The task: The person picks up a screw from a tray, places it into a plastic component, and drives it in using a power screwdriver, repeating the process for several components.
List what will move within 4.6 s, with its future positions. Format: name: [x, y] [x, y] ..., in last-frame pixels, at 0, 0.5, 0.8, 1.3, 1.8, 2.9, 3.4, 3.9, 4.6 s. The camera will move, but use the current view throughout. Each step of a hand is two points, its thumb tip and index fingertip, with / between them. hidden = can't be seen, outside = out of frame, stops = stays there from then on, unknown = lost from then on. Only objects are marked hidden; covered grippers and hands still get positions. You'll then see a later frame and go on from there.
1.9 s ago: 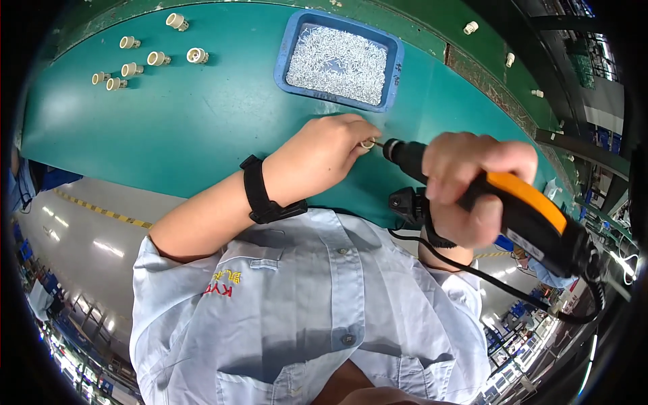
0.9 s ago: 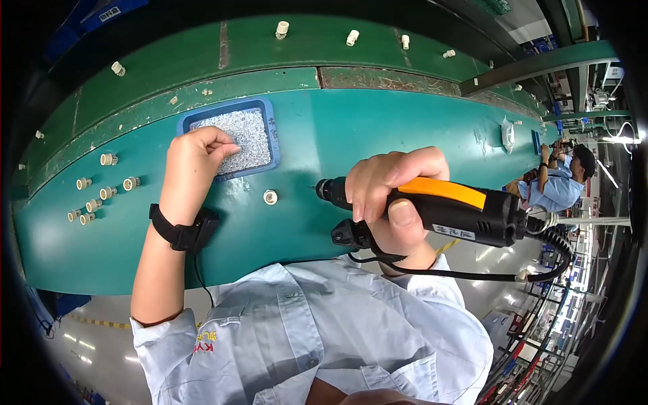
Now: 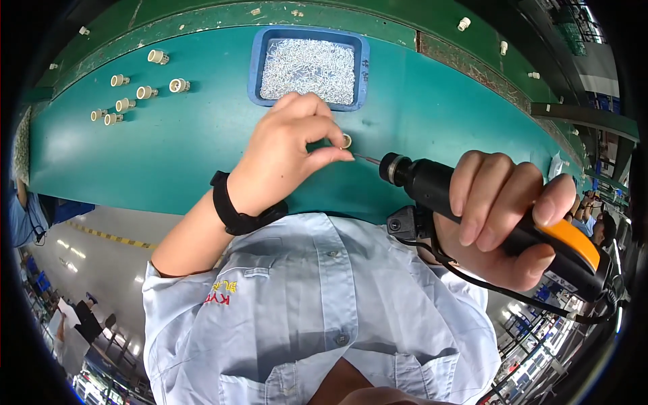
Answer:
black and orange power screwdriver: [506, 218] [490, 219] [485, 198] [464, 163] [448, 162] [518, 192] [512, 194] [504, 195] [500, 186]
cream plastic socket: [345, 141] [345, 141] [343, 141] [345, 143] [344, 144] outside stops
cream plastic socket: hidden hidden hidden hidden hidden hidden outside [339, 144] [340, 145]
left hand: [337, 147]/[340, 135] [347, 168]/[351, 154] [350, 157]/[346, 139] [347, 153]/[350, 136] [350, 156]/[353, 138] outside [333, 2]/outside [340, 152]/[349, 134] [318, 69]/[325, 63]
right hand: [552, 268]/[551, 211] [522, 269]/[522, 200] [507, 220]/[494, 152] [443, 147]/[431, 106] [430, 148]/[425, 118] [529, 200]/[524, 168] [522, 196]/[516, 163] [527, 217]/[522, 169] [526, 207]/[519, 157]

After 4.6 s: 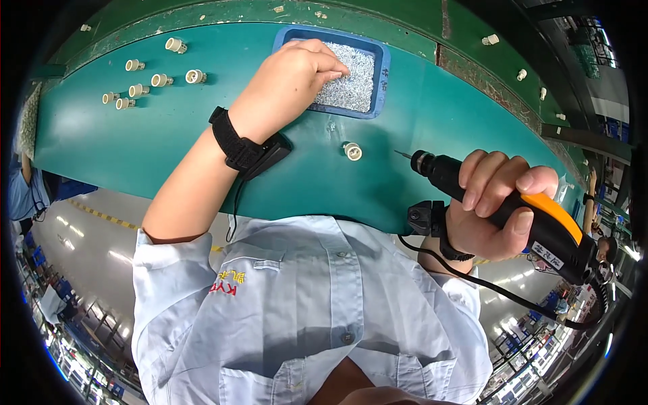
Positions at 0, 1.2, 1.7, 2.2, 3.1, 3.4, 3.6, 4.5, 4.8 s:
black and orange power screwdriver: [506, 208] [482, 235] [474, 194] [453, 181] [503, 220] [505, 214] [506, 228] [486, 219] [476, 200]
left hand: [337, 75]/[343, 69] [359, 173]/[360, 161] [361, 161]/[361, 144] [363, 164]/[363, 147] [340, 82]/[339, 78] [338, 77]/[335, 73] [354, 122]/[352, 114] [357, 161]/[356, 144] [353, 158]/[360, 139]
right hand: [528, 230]/[527, 181] [501, 278]/[507, 210] [465, 183]/[459, 134] [428, 159]/[430, 130] [524, 239]/[522, 189] [530, 235]/[525, 183] [545, 274]/[545, 212] [512, 239]/[502, 180] [483, 199]/[470, 145]

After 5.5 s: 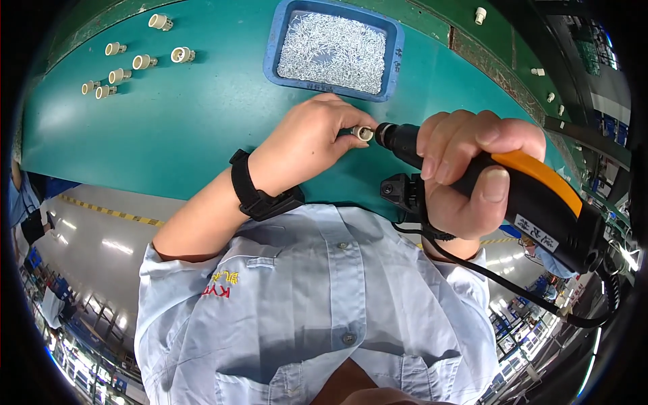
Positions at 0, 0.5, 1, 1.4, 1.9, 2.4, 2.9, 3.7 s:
black and orange power screwdriver: [496, 185] [494, 178] [519, 223] [521, 203] [514, 214] [520, 225] [521, 217] [526, 216]
cream plastic socket: [364, 134] [363, 128] outside outside stops
cream plastic socket: [182, 55] [182, 55] [182, 55] [182, 55] [191, 52] [361, 132] stops
left hand: [362, 142]/[371, 126] [362, 145]/[370, 128] outside [199, 51]/[182, 27] [201, 51]/[201, 41] [367, 148]/[367, 132] [364, 123]/[366, 107] [347, 49]/[343, 46]
right hand: [504, 180]/[489, 127] [475, 170]/[467, 120] [544, 250]/[548, 209] [543, 214]/[538, 179] [536, 229]/[535, 189] [536, 248]/[541, 199] [538, 245]/[543, 197] [544, 251]/[552, 196]

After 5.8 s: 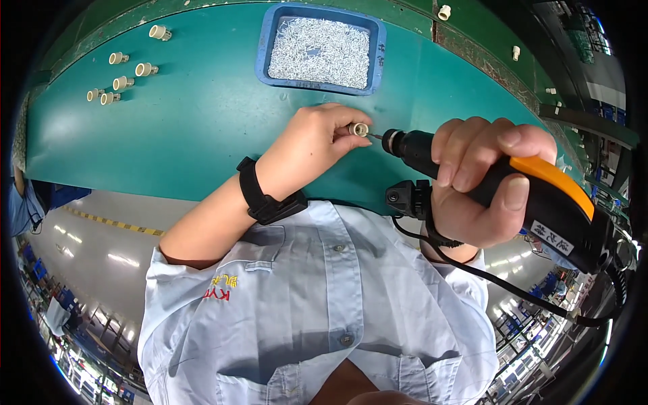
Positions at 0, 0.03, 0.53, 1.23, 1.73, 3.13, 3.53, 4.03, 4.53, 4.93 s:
black and orange power screwdriver: [506, 190] [504, 187] [487, 155] [522, 202] [514, 194] [545, 186] [541, 192] [535, 200] [517, 215] [513, 193]
left hand: [364, 145]/[365, 126] [364, 143]/[365, 125] [366, 142]/[366, 127] [368, 125]/[370, 108] [329, 49]/[323, 45] [320, 63]/[328, 46] [329, 71]/[333, 61] [350, 98]/[352, 88] [363, 144]/[364, 136] [357, 146]/[354, 129]
right hand: [521, 202]/[509, 130] [519, 196]/[506, 126] [472, 135]/[460, 102] [561, 261]/[561, 183] [543, 229]/[537, 168] [522, 148]/[526, 135] [562, 199]/[548, 143] [573, 231]/[563, 166] [552, 270]/[558, 194] [542, 206]/[520, 133]

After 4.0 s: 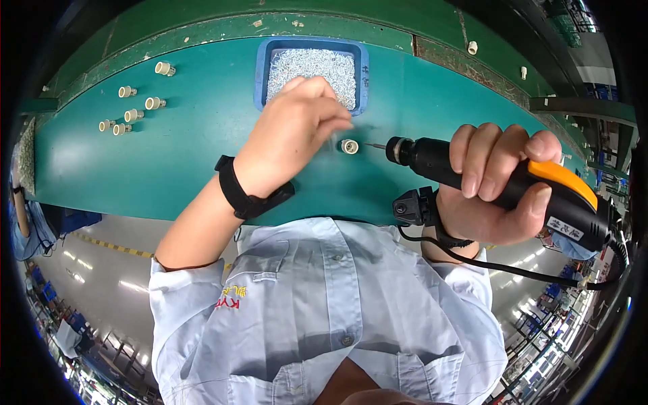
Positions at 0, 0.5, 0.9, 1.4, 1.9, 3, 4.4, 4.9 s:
black and orange power screwdriver: [506, 187] [486, 203] [483, 184] [463, 154] [452, 147] [509, 188] [499, 189] [496, 184]
cream plastic socket: [349, 147] [351, 149] [352, 150] [348, 149] [349, 150] outside stops
left hand: [340, 120]/[340, 111] [355, 161]/[354, 154] [352, 164]/[347, 147] [345, 159]/[350, 141] [347, 159]/[351, 143] outside [321, 94]/[323, 84] [326, 81]/[324, 72]
right hand: [550, 210]/[530, 150] [531, 250]/[522, 177] [512, 191]/[483, 129] [430, 134]/[428, 96] [408, 130]/[412, 95] [532, 204]/[523, 164] [527, 202]/[515, 160] [526, 208]/[518, 152]

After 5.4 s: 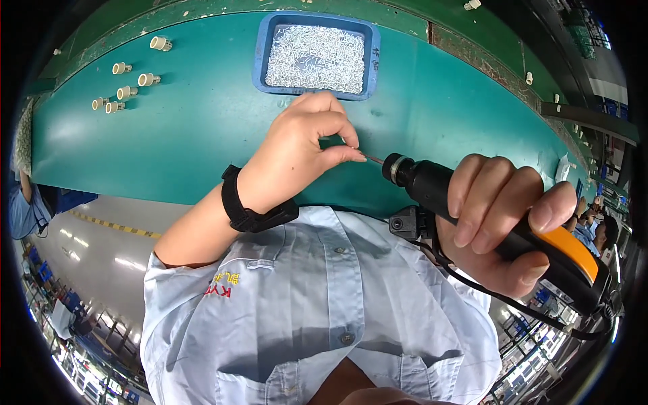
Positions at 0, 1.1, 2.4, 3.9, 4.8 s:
black and orange power screwdriver: [506, 225] [481, 168] [492, 194] [497, 202] [461, 148]
left hand: [355, 152]/[356, 139] [354, 144]/[357, 127] [317, 72]/[314, 66] [356, 149]/[353, 129] [350, 144]/[354, 127]
right hand: [537, 288]/[548, 220] [474, 162]/[472, 106] [527, 207]/[515, 164] [527, 232]/[518, 161] [424, 123]/[420, 91]

